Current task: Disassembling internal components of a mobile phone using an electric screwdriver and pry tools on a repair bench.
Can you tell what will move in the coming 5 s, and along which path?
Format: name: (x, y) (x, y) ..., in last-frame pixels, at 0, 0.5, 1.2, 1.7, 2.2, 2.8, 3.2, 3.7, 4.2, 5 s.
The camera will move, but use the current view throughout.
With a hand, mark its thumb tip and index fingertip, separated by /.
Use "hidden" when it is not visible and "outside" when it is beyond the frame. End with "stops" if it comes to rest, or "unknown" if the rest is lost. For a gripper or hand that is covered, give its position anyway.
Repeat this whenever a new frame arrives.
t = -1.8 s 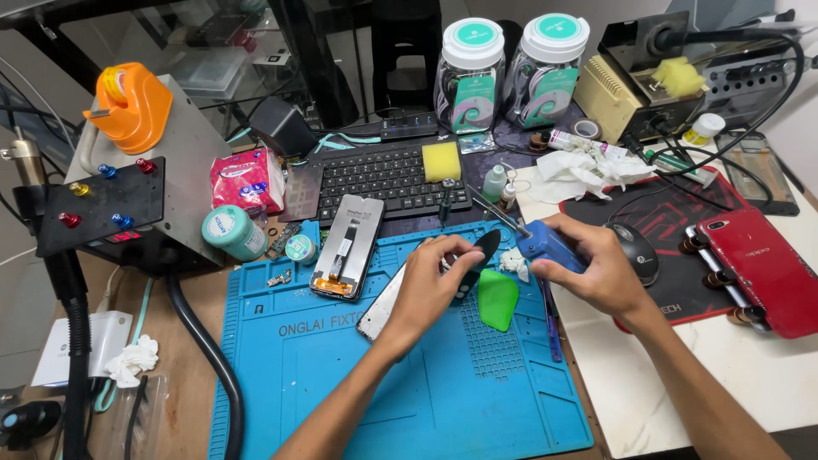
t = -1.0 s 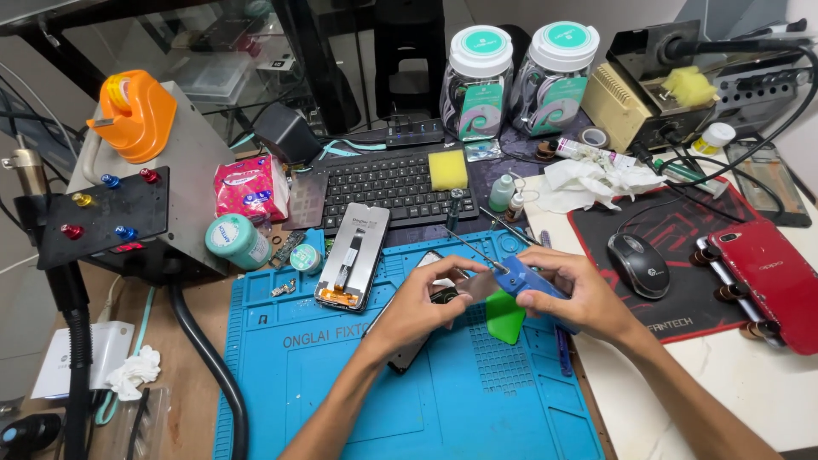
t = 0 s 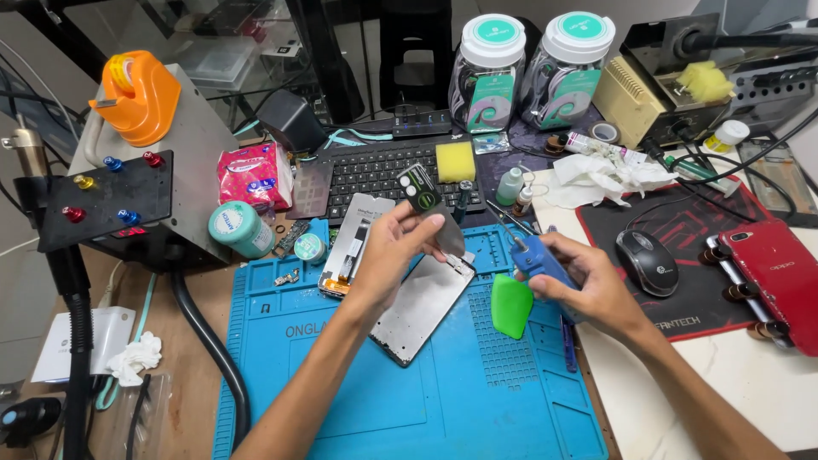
flat metal pry tool with black label: (432, 208) (426, 205) (424, 204) (424, 207) (423, 205) (425, 206) (423, 206) (421, 204) (430, 204) (484, 244)
left hand: (443, 218)/(444, 206) (433, 216)/(430, 220) (430, 213)/(408, 232) (431, 214)/(411, 233) (429, 213)/(407, 233) (430, 214)/(409, 233) (429, 214)/(409, 231) (430, 212)/(408, 231) (439, 219)/(438, 218) (496, 262)/(493, 252)
right hand: (526, 281)/(518, 256) (521, 281)/(522, 238) (524, 290)/(525, 239) (526, 292)/(524, 243) (527, 290)/(526, 242) (527, 291)/(526, 242) (526, 293)/(526, 243) (526, 295)/(526, 242) (537, 275)/(537, 240) (508, 278)/(517, 243)

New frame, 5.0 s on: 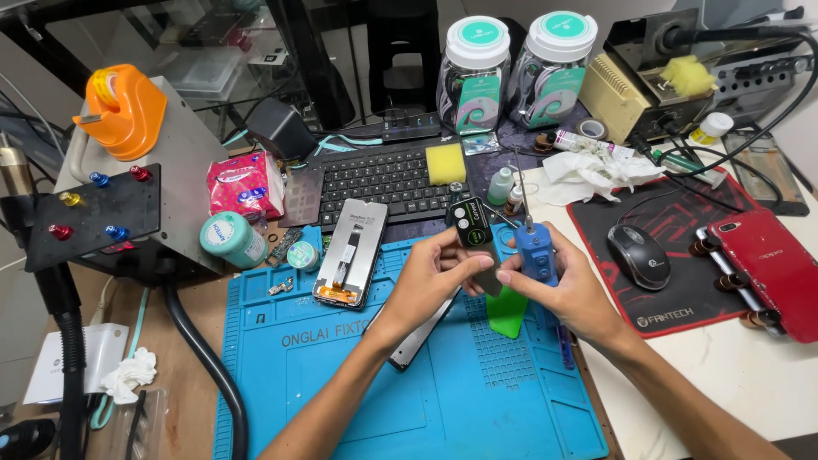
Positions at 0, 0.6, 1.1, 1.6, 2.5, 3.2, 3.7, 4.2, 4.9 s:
blue electric screwdriver: (537, 257) (537, 264) (527, 270) (526, 275) (526, 275) (525, 277) (523, 280) (523, 280) (528, 276)
flat metal pry tool with black label: (477, 245) (405, 195) (393, 182) (395, 186) (395, 186) (372, 230) (368, 237) stops
left hand: (489, 262)/(486, 252) (412, 208)/(413, 189) (408, 205)/(410, 196) (410, 210)/(407, 208) (410, 212)/(407, 208) (405, 236)/(393, 230) (401, 241)/(389, 236) (397, 247)/(387, 242) (395, 241)/(384, 239)
right hand: (502, 278)/(510, 242) (505, 278)/(511, 248) (511, 284)/(512, 242) (507, 290)/(506, 246) (508, 292)/(507, 248) (507, 293)/(505, 248) (507, 295)/(504, 254) (506, 297)/(502, 254) (512, 290)/(510, 250)

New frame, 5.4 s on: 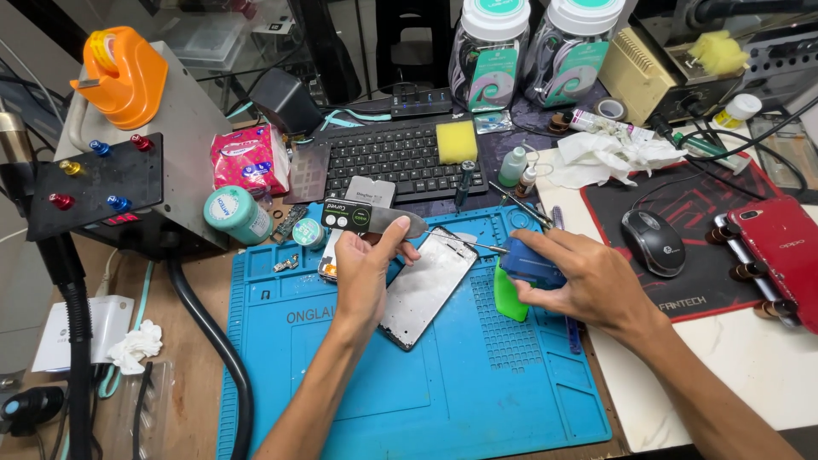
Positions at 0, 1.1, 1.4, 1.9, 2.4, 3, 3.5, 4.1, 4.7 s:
blue electric screwdriver: (533, 266) (530, 267) (531, 267) (523, 260) (529, 261) (509, 295) (539, 263) (540, 264) (537, 271)
flat metal pry tool with black label: (374, 220) (375, 222) (376, 221) (435, 252) (443, 257) (440, 260) (397, 212) (412, 220) (415, 221)
left hand: (406, 223)/(397, 223) (407, 227)/(400, 227) (406, 223)/(401, 221) (472, 263)/(474, 261) (479, 271)/(480, 258) (473, 268)/(462, 250) (410, 226)/(411, 221) (418, 231)/(424, 228) (417, 232)/(424, 232)
right hand: (515, 279)/(513, 237) (512, 282)/(511, 238) (514, 281)/(512, 238) (492, 284)/(498, 237) (495, 278)/(506, 240) (493, 301)/(491, 264) (517, 283)/(519, 237) (521, 282)/(519, 236) (522, 286)/(514, 242)

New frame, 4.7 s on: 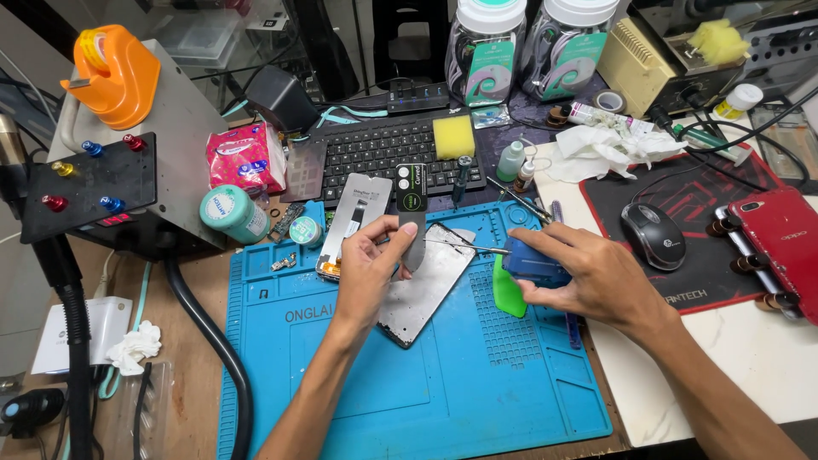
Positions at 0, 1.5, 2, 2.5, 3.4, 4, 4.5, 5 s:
flat metal pry tool with black label: (412, 216) (408, 214) (403, 210) (399, 208) (394, 209) (393, 210) (377, 210) (376, 212)
left hand: (414, 227)/(421, 227) (412, 226)/(417, 229) (407, 222)/(413, 226) (406, 222)/(410, 225) (403, 220)/(405, 225) (402, 220)/(404, 225) (403, 217)/(391, 216) (402, 217)/(388, 212)
right hand: (520, 280)/(512, 236) (515, 288)/(509, 245) (515, 289)/(506, 247) (513, 290)/(504, 247) (513, 291)/(505, 247) (513, 293)/(504, 251) (519, 280)/(515, 235) (518, 283)/(514, 240)

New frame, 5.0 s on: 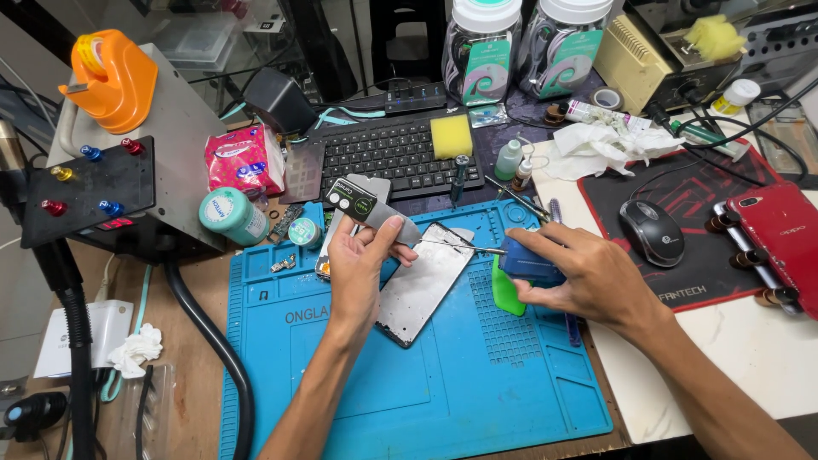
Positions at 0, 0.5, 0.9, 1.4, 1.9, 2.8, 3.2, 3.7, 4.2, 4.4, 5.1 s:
blue electric screwdriver: (532, 262) (531, 263) (531, 263) (529, 265) (541, 244) (569, 254) stops
flat metal pry tool with black label: (373, 212) (372, 213) (373, 211) (381, 215) (390, 213) (450, 249) (437, 243) (433, 241) (431, 239) (435, 242) (437, 243)
left hand: (400, 217)/(385, 212) (398, 217)/(385, 211) (400, 218)/(385, 213) (408, 226)/(395, 218) (416, 226)/(404, 208) (467, 262)/(466, 254) (453, 255)/(454, 246) (444, 250)/(444, 239) (437, 247)/(437, 238) (446, 252)/(447, 246) (446, 254)/(448, 247)
right hand: (516, 281)/(512, 239) (514, 280)/(510, 236) (518, 280)/(513, 236) (513, 281)/(507, 238) (524, 259)/(524, 207) (487, 290)/(491, 233) (462, 259)/(471, 262) (473, 256)/(475, 259) (482, 257)/(475, 260) stops

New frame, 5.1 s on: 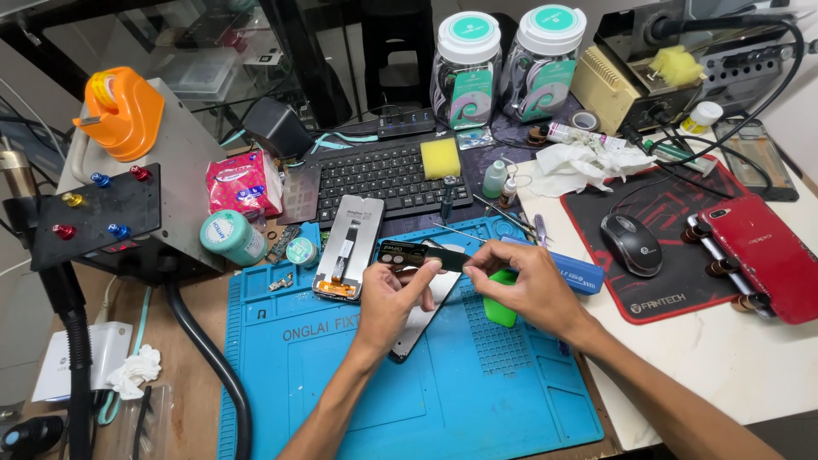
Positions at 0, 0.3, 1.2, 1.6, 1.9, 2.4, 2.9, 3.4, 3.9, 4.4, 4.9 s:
flat metal pry tool with black label: (427, 257) (428, 257) (419, 251) (432, 258) (424, 254) (388, 252) (382, 242) (391, 231) (388, 250) (381, 256) (381, 256)
left hand: (436, 268)/(438, 261) (439, 268)/(440, 261) (429, 264)/(428, 259) (442, 272)/(440, 264) (433, 267)/(431, 261) (399, 252)/(380, 280) (392, 245)/(390, 255) (389, 235)/(386, 249) (382, 234)/(378, 242) (343, 241)/(331, 310) (43, 312)/(97, 294)
right hand: (466, 274)/(467, 275) (464, 269)/(469, 273) (471, 262)/(472, 263) (460, 276)/(471, 257) (479, 253)/(465, 247) (426, 353)/(388, 339) (426, 355)/(401, 345) (442, 303)/(430, 291) (435, 308)/(423, 296) (396, 326)/(399, 326) (260, 391)/(261, 384)

